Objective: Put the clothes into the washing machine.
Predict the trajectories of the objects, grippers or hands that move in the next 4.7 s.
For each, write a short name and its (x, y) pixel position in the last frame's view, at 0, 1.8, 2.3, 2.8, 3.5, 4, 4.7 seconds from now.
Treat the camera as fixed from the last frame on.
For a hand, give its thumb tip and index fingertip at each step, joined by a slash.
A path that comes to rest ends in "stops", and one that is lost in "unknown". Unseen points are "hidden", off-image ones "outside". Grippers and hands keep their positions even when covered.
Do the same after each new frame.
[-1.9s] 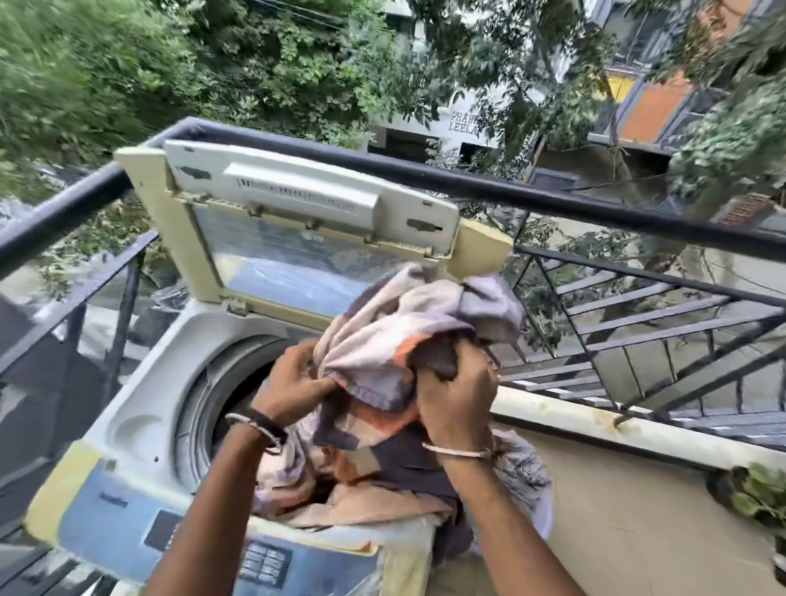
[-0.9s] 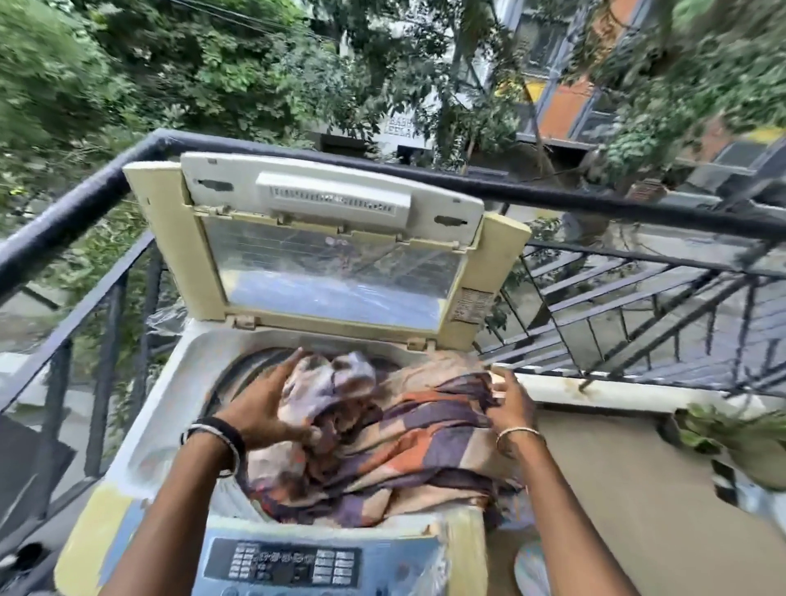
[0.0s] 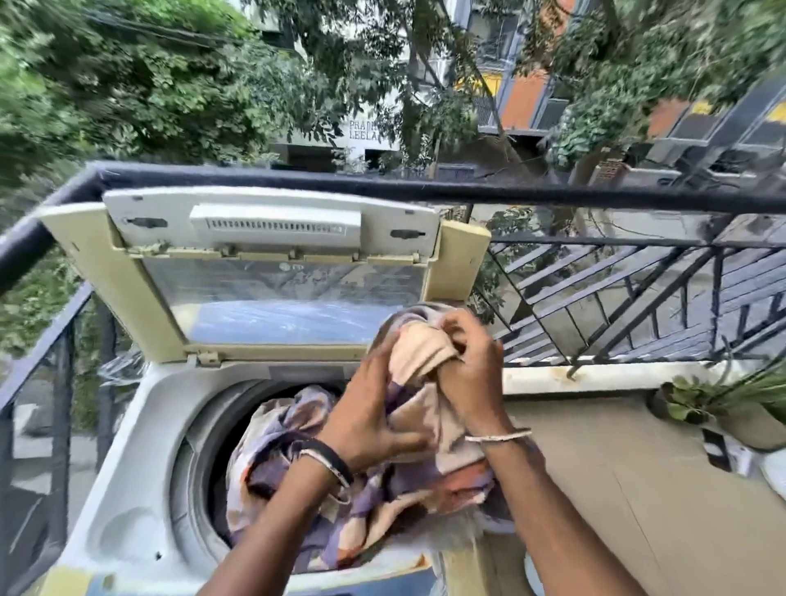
purple, orange and beige checkered sheet: (375, 473) (308, 469) (305, 479) (310, 488) (303, 482) stops
left hand: (432, 432)/(404, 335) (296, 468)/(277, 426) (300, 484)/(273, 443) (289, 495)/(275, 455) (415, 444)/(421, 436) (578, 471)/(581, 471) (522, 416)/(520, 417)
right hand: (430, 338)/(434, 326) (363, 427)/(386, 398) (301, 485)/(320, 433) (329, 499)/(336, 452) (446, 436)/(441, 430) (608, 472)/(604, 475) (575, 430)/(569, 429)

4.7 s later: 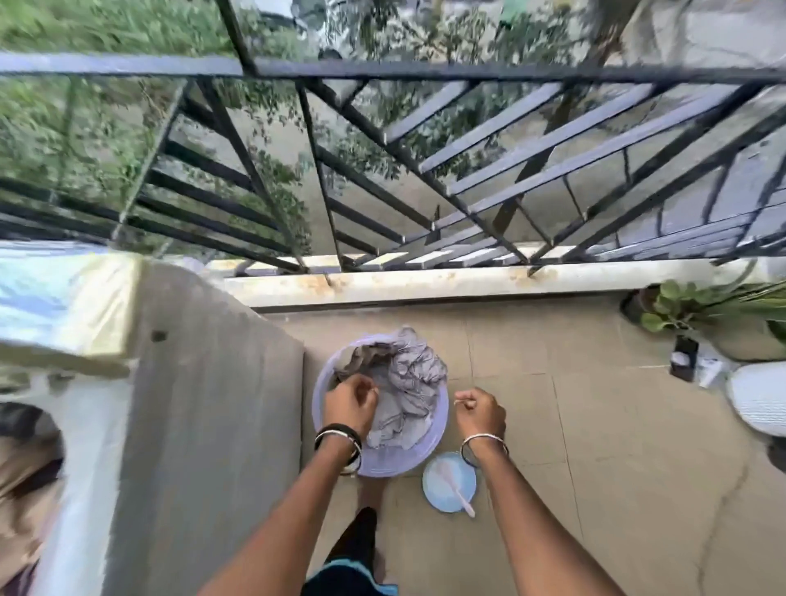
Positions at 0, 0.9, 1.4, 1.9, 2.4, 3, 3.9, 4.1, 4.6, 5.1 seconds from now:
light grey cloth: (405, 387) (409, 370) (417, 381) outside hidden hidden outside outside outside (39, 492)
left hand: (375, 394)/(376, 393) (378, 368)/(381, 366) (417, 418)/(401, 360) (307, 549)/(340, 450) unknown
right hand: (459, 407)/(453, 402) (430, 363)/(429, 357) (417, 380)/(419, 371) outside outside/(377, 556) unknown

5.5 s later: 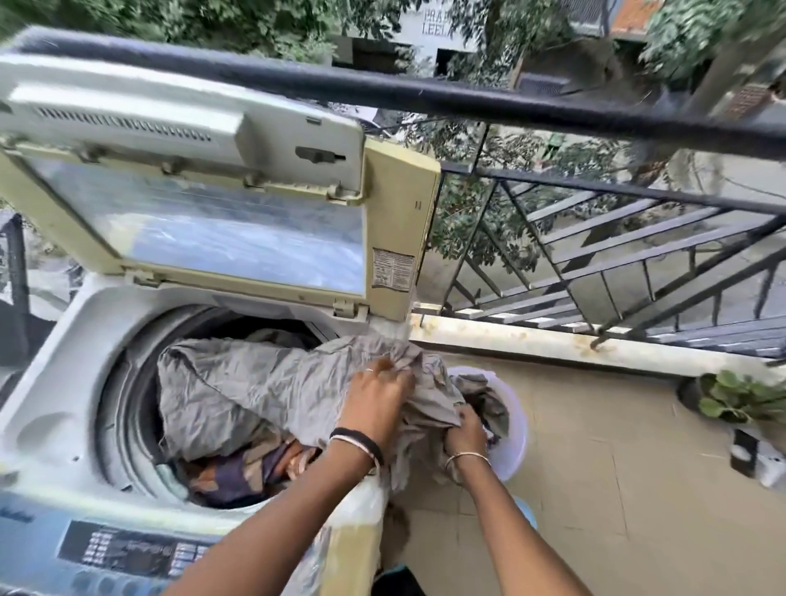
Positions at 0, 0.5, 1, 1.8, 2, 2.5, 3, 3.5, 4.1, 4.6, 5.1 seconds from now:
light grey cloth: (307, 393) (289, 360) (218, 399) (293, 418) (291, 419) (217, 398) (232, 393) (253, 404) (262, 411) (238, 408) (238, 408)
left hand: (392, 400)/(405, 389) (203, 320)/(191, 313) outside (265, 409)/(264, 395) (267, 418)/(264, 398) (204, 411)/(207, 309) (196, 417)/(193, 391) (184, 431)/(173, 402) (212, 427)/(208, 423) (334, 403)/(344, 402) (493, 430)/(496, 423)
right hand: (448, 419)/(445, 413) (394, 312)/(403, 323) (47, 325)/(32, 302) (408, 485)/(437, 421) (432, 431)/(422, 419) (223, 315)/(204, 288) (213, 431)/(231, 371) (237, 441)/(247, 377) (266, 403)/(281, 382) (420, 424)/(409, 428) (546, 474)/(540, 475)

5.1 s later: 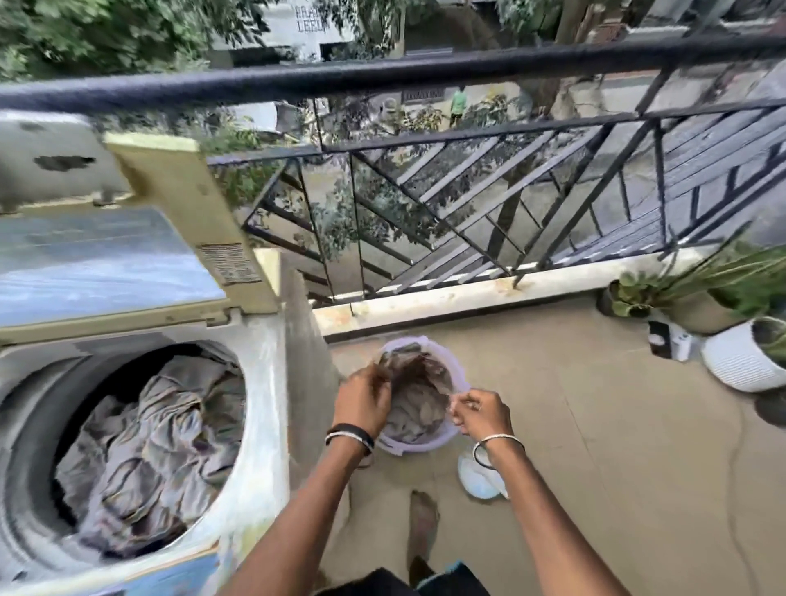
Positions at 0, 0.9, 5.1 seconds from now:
brown sheet: (414, 396) (410, 369) (135, 463)
left hand: (387, 386)/(391, 379) (394, 365)/(378, 353) (56, 419)/(55, 390)
right hand: (456, 411)/(449, 413) (432, 371)/(424, 370) (255, 406)/(238, 377)

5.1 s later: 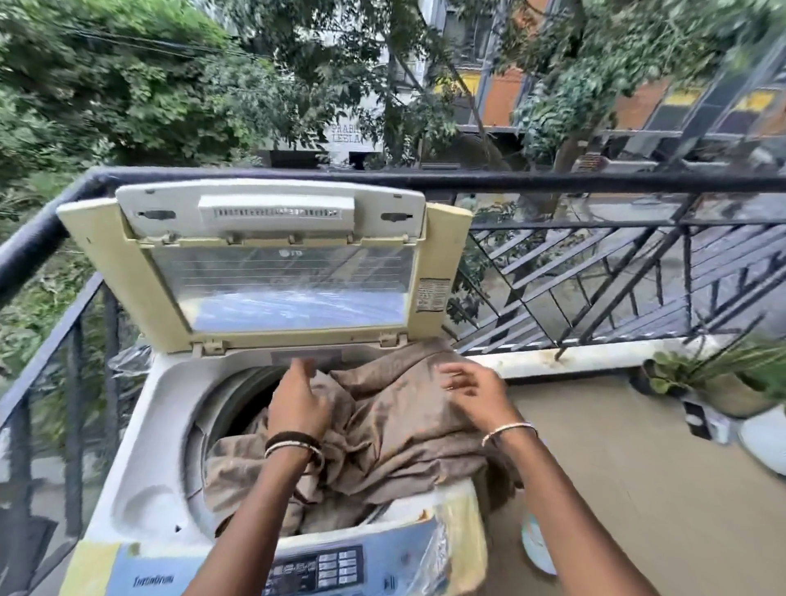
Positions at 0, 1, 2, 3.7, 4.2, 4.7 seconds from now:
brown sheet: (368, 436) (380, 430) (366, 400) (385, 392) (344, 420) (342, 427)
left hand: (318, 394)/(312, 374) (419, 417)/(426, 404) (188, 416)/(194, 382) (311, 445)/(292, 416) (188, 429)/(200, 423) (324, 471)/(290, 428)
right hand: (456, 399)/(440, 377) (471, 408)/(478, 408) (294, 392)/(281, 367) (435, 343)/(463, 331) (317, 418)/(327, 362) (331, 424)/(327, 400)

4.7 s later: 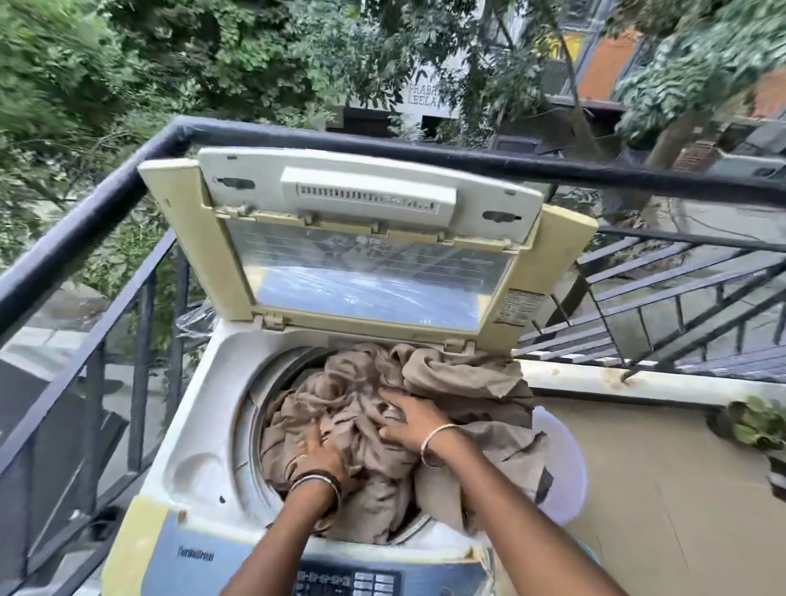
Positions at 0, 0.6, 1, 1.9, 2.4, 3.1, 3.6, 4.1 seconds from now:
brown sheet: (393, 430) (394, 422) (402, 426) (378, 423) (349, 430) (348, 420) (347, 428) (355, 441)
left hand: (368, 472)/(339, 417) (328, 434)/(306, 404) (327, 468)/(312, 435) (365, 445)/(341, 392) (345, 465)/(328, 413) (350, 440)/(344, 395) (346, 428)/(343, 407) (393, 469)/(403, 468)
right hand: (383, 427)/(381, 398) (506, 419)/(515, 402) (359, 402)/(355, 401) (509, 427)/(502, 417) (357, 477)/(348, 401) (366, 450)/(358, 391) (383, 444)/(374, 396) (414, 486)/(419, 480)

